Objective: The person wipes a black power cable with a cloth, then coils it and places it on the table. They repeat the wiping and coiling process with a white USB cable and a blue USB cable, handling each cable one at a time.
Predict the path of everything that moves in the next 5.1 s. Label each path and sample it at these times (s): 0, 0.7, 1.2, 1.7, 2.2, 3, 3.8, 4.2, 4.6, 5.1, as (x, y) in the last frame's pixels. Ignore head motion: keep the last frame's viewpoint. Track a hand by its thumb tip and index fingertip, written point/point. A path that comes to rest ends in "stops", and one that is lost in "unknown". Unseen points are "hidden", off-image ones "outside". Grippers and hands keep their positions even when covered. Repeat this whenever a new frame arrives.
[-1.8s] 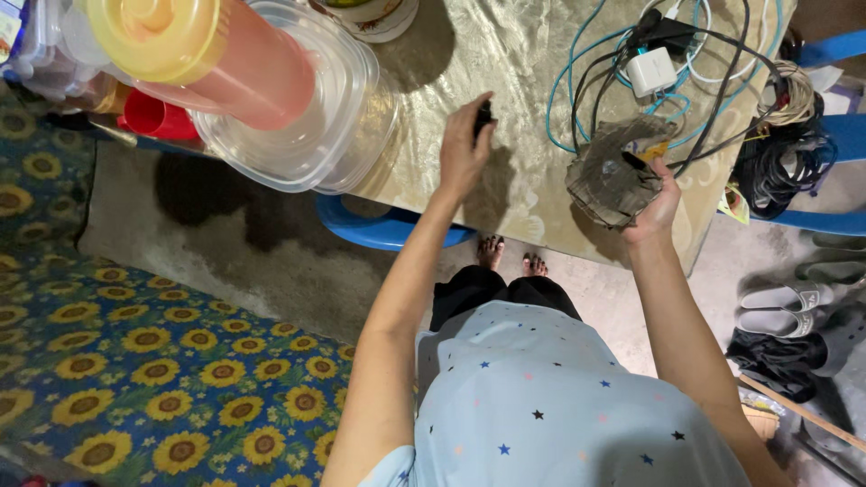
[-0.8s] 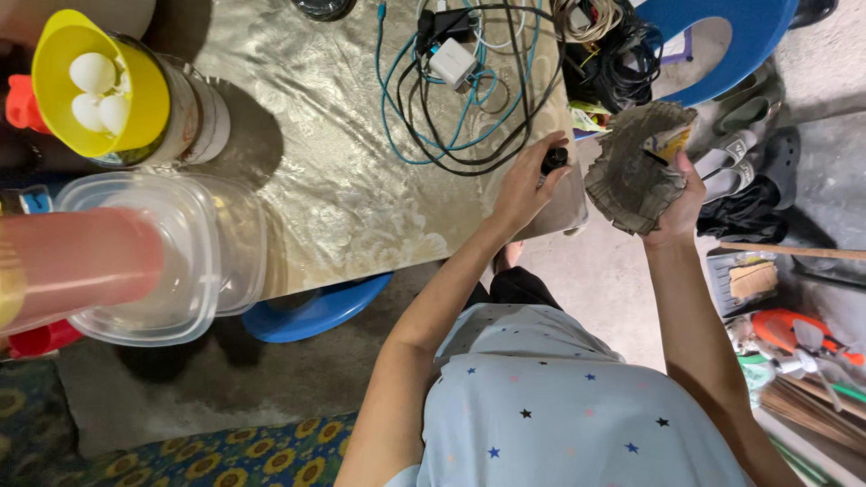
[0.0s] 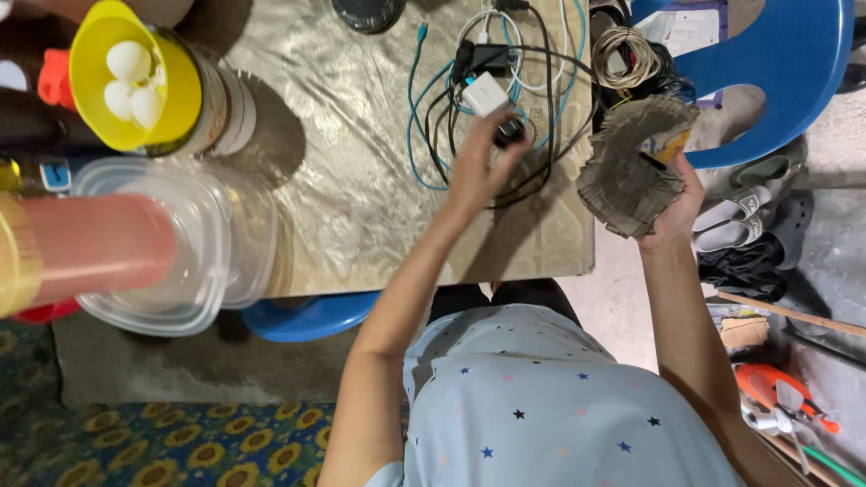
gray-brown cleaning cloth: (633, 165) (595, 150) (601, 182) (626, 224) (596, 298) (518, 360) (521, 282) (474, 305) (495, 261) (471, 249)
small black bottle: (509, 131) (437, 7) (442, 22) (442, 22) hidden hidden hidden hidden hidden hidden
black power cable: (494, 142) (494, 142) (504, 157) (496, 156) (525, 206) (527, 260) (501, 293) (495, 220) (490, 279) (455, 259)
left hand: (523, 146)/(507, 114) (456, 18)/outside (469, 84)/(450, 74) (431, 117)/(395, 59) (406, 269)/(405, 264) (409, 341)/(419, 326) (439, 398)/(434, 390) (447, 370)/(440, 365) (416, 391)/(416, 378) (387, 380)/(395, 388)
right hand: (682, 153)/(653, 130) (642, 144)/(619, 123) (647, 180)/(626, 157) (677, 223)/(652, 193) (638, 290)/(611, 269) (556, 356)/(537, 332) (551, 258)/(526, 257) (492, 281)/(477, 290) (513, 232)/(499, 244) (477, 215)/(469, 226)

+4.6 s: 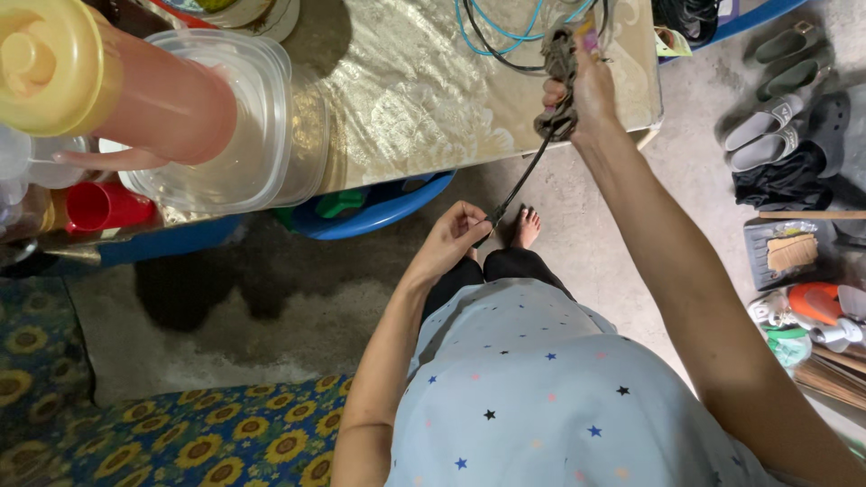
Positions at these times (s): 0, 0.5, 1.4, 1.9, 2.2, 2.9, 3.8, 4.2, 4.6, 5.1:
gray-brown cleaning cloth: (560, 78) (528, 91) (563, 84) (539, 64) (588, 1) (521, 77) (489, 140) (490, 137) (496, 140) (519, 90)
black power cable: (541, 149) (506, 128) (474, 20) (514, 129) (529, 83) (486, 59) (447, 66) (452, 61) (457, 65) (459, 54)
left hand: (487, 224)/(483, 219) (462, 190)/(468, 207) (450, 141)/(467, 155) (488, 184)/(489, 194) (453, 197)/(457, 214) (509, 131)/(506, 136) (441, 52)/(451, 41) (434, 35)/(451, 27) (441, 31)/(456, 27) (478, 117)/(471, 61)
right hand: (581, 32)/(565, 58) (536, 44)/(525, 67) (589, 36)/(555, 48) (543, 27)/(527, 41) outside (537, 37)/(520, 59) (487, 136)/(478, 130) (503, 97)/(477, 118) (502, 108)/(496, 138) (540, 49)/(512, 62)

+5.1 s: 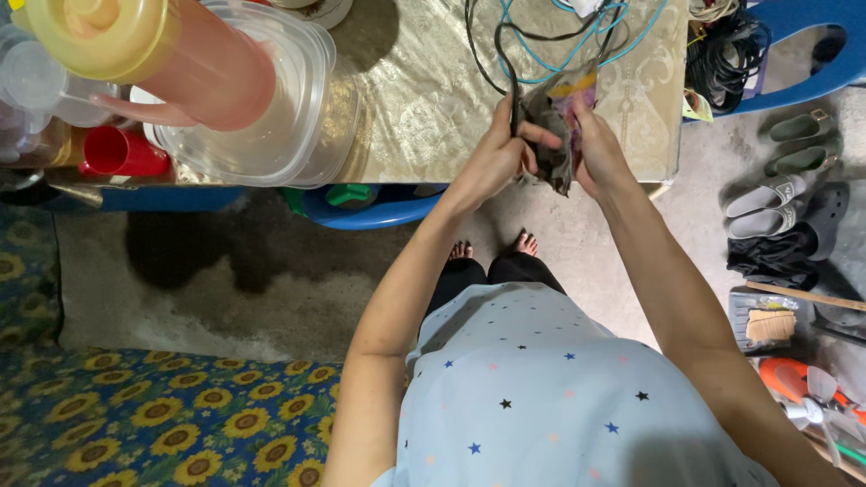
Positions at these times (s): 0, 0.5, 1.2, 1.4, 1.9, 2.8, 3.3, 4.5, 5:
gray-brown cleaning cloth: (556, 129) (542, 108) (549, 92) (513, 128) (594, 73) (634, 59) (629, 70) (568, 98) (646, 63)
black power cable: (513, 84) (521, 131) (527, 150) (518, 87) (538, 129) (561, 112) (551, 105) (527, 94) (569, 129)
left hand: (515, 146)/(520, 92) (514, 176)/(516, 176) (505, 208)/(498, 207) (502, 186)/(490, 186) (457, 223)/(447, 222) (522, 145)/(515, 147) (530, 114)/(523, 107) (544, 125)/(535, 124) (537, 158)/(527, 156)
right hand: (585, 95)/(555, 101) (561, 76)/(537, 81) (555, 55)/(540, 62) (540, 101)/(516, 99) (620, 32)/(596, 38) outside/(654, 21) (678, 30)/(639, 35) (600, 68)/(579, 60) (676, 19)/(662, 20)

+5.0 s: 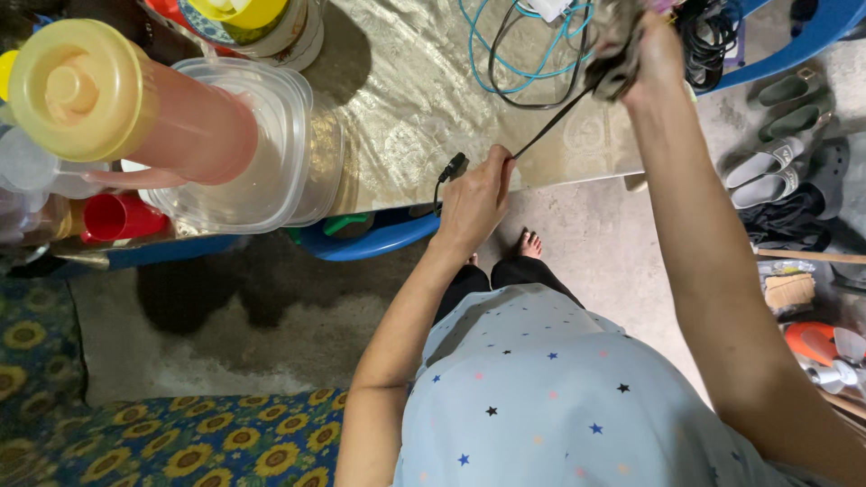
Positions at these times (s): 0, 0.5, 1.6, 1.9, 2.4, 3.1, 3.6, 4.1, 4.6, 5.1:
gray-brown cleaning cloth: (613, 51) (567, 68) (756, 8) (667, 46) (557, 90) (657, 54) (582, 81) (699, 51) (624, 65) (686, 56)
black power cable: (544, 129) (529, 108) (403, 69) (502, 63) (433, 178) (514, 167) (453, 196) (489, 153) (446, 196) (445, 200)
left hand: (513, 163)/(503, 163) (545, 121)/(540, 134) outside/(495, 17) (451, 70)/(446, 82) (536, 133)/(527, 137) (509, 181)/(500, 187) (519, 186)/(506, 191) (482, 162)/(477, 166) (564, 138)/(556, 138) (540, 154)/(539, 156)
right hand: (636, 4)/(621, 7) (608, 36)/(581, 32) outside outside (590, 64)/(568, 59) outside/(662, 10) (597, 51)/(575, 66) outside/(734, 4) (683, 10)/(644, 30) (737, 3)/(703, 17)

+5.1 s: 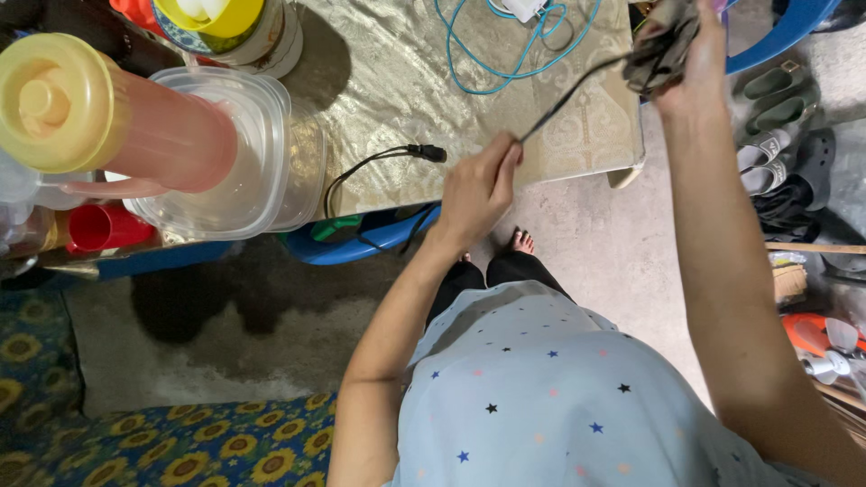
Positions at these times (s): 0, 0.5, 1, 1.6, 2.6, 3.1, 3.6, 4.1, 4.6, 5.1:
gray-brown cleaning cloth: (663, 49) (655, 52) (540, 132) (673, 44) hidden hidden (607, 2) (561, 162) (591, 96) (578, 74)
black power cable: (430, 203) (402, 141) (365, 210) (380, 220) (381, 236) (383, 235) (387, 240) (377, 237) (368, 233) (385, 170)
left hand: (518, 153)/(517, 154) (529, 15)/(544, 24) (502, 159)/(501, 158) (513, 203)/(506, 207) (517, 154)/(521, 158) (518, 150)/(525, 161) (487, 166)/(492, 177) (515, 188)/(510, 190) (480, 201)/(476, 206) (396, 186)/(402, 207)
right hand: outside/(677, 9) outside (576, 96)/(538, 96) outside unknown

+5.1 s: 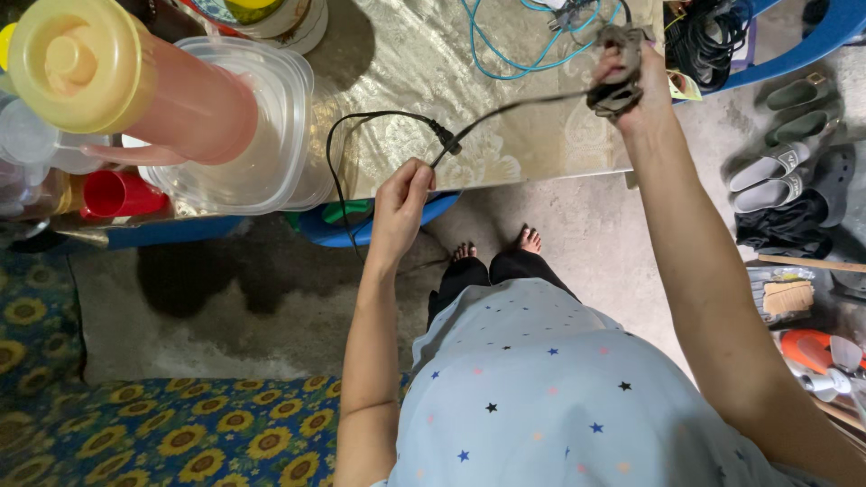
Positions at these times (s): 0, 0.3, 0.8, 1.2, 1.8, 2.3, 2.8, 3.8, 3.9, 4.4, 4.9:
gray-brown cleaning cloth: (616, 72) (613, 69) (619, 70) (575, 70) (651, 52) (579, 91) (661, 53) (611, 91) (604, 93) (603, 88) (617, 74)
black power cable: (413, 156) (414, 139) (463, 130) (437, 141) (453, 144) (452, 144) (457, 148) stops
left hand: (428, 172)/(431, 193) (424, 126)/(436, 144) outside/(422, 5) (526, 118)/(515, 109) (491, 160)/(489, 171) (522, 161)/(512, 168) (484, 180)/(477, 186) (525, 161)/(526, 155) (529, 172)/(530, 164) (522, 196)/(528, 187) (509, 196)/(508, 196)
right hand: (640, 41)/(621, 46) (634, 33)/(622, 34) (639, 30)/(619, 42) (591, 51)/(572, 56) outside/(663, 5) (591, 60)/(579, 73) (681, 15)/(668, 20) (642, 46)/(604, 48) (639, 48)/(599, 49) (637, 42)/(590, 45) (628, 54)/(606, 58)

